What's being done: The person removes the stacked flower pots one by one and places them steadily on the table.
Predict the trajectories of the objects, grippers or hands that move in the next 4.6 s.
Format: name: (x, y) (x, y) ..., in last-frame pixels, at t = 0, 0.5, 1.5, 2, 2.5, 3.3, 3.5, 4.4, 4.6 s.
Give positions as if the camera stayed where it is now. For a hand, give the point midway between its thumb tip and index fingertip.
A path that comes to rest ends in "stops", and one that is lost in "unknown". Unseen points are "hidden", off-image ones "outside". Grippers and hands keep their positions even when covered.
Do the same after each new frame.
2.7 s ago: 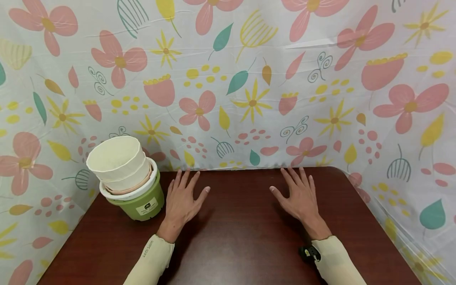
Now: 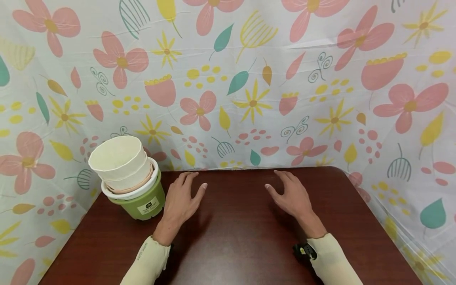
left hand: (209, 179) (204, 180) (183, 176) (152, 173) (103, 180) (100, 180) (107, 184) (115, 184) (114, 185)
right hand: (278, 178) (267, 174) (247, 170) (238, 169) (231, 171) (213, 170) (206, 167) (181, 162) (173, 161)

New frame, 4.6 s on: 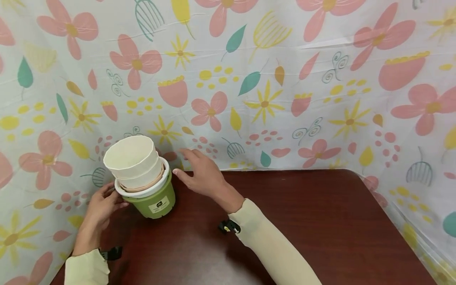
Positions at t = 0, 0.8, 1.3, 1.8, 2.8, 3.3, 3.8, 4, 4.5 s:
white ribbed flower pot: (133, 160) (133, 160) (133, 160) (132, 160) (131, 161) (129, 157) (128, 152) (128, 149) (130, 143)
right hand: (184, 161) (156, 155) (142, 154) (149, 164) (146, 162) (146, 159) (146, 152) (147, 148) (150, 140)

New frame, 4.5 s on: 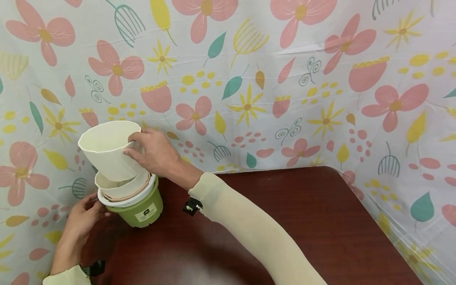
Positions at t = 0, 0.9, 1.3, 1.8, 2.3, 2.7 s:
white ribbed flower pot: (113, 150) (142, 142) (153, 141) (163, 143) (175, 148) (183, 152)
right hand: (134, 146) (163, 140) (174, 139) (182, 141) (193, 148) (202, 152)

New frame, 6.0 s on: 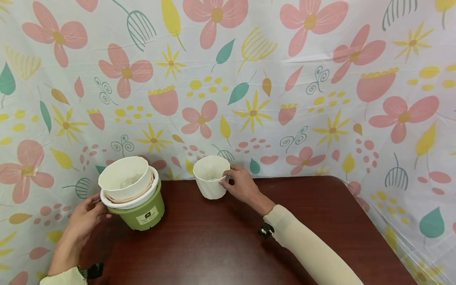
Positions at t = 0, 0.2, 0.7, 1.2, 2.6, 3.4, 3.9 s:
right hand: (229, 180) (229, 181) (228, 182) (229, 182) (228, 172) (216, 173) (203, 178)

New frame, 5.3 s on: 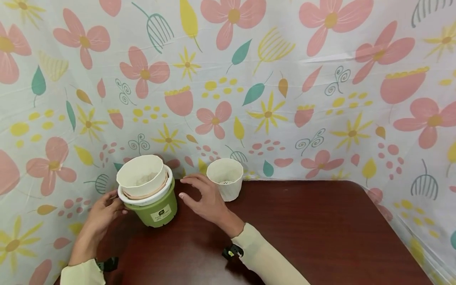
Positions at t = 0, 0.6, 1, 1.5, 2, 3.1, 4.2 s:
right hand: (187, 189) (175, 187) (166, 186) (160, 184) (157, 185) (158, 185) (160, 179)

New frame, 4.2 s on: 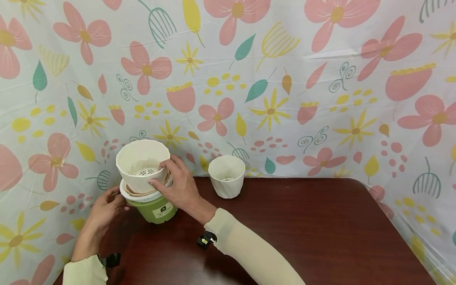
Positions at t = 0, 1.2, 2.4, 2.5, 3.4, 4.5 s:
white flower pot with drainage holes: (144, 165) (154, 163) (180, 173) (183, 174) (204, 174) (239, 162)
right hand: (163, 176) (176, 172) (203, 183) (205, 184) (224, 186) (258, 173)

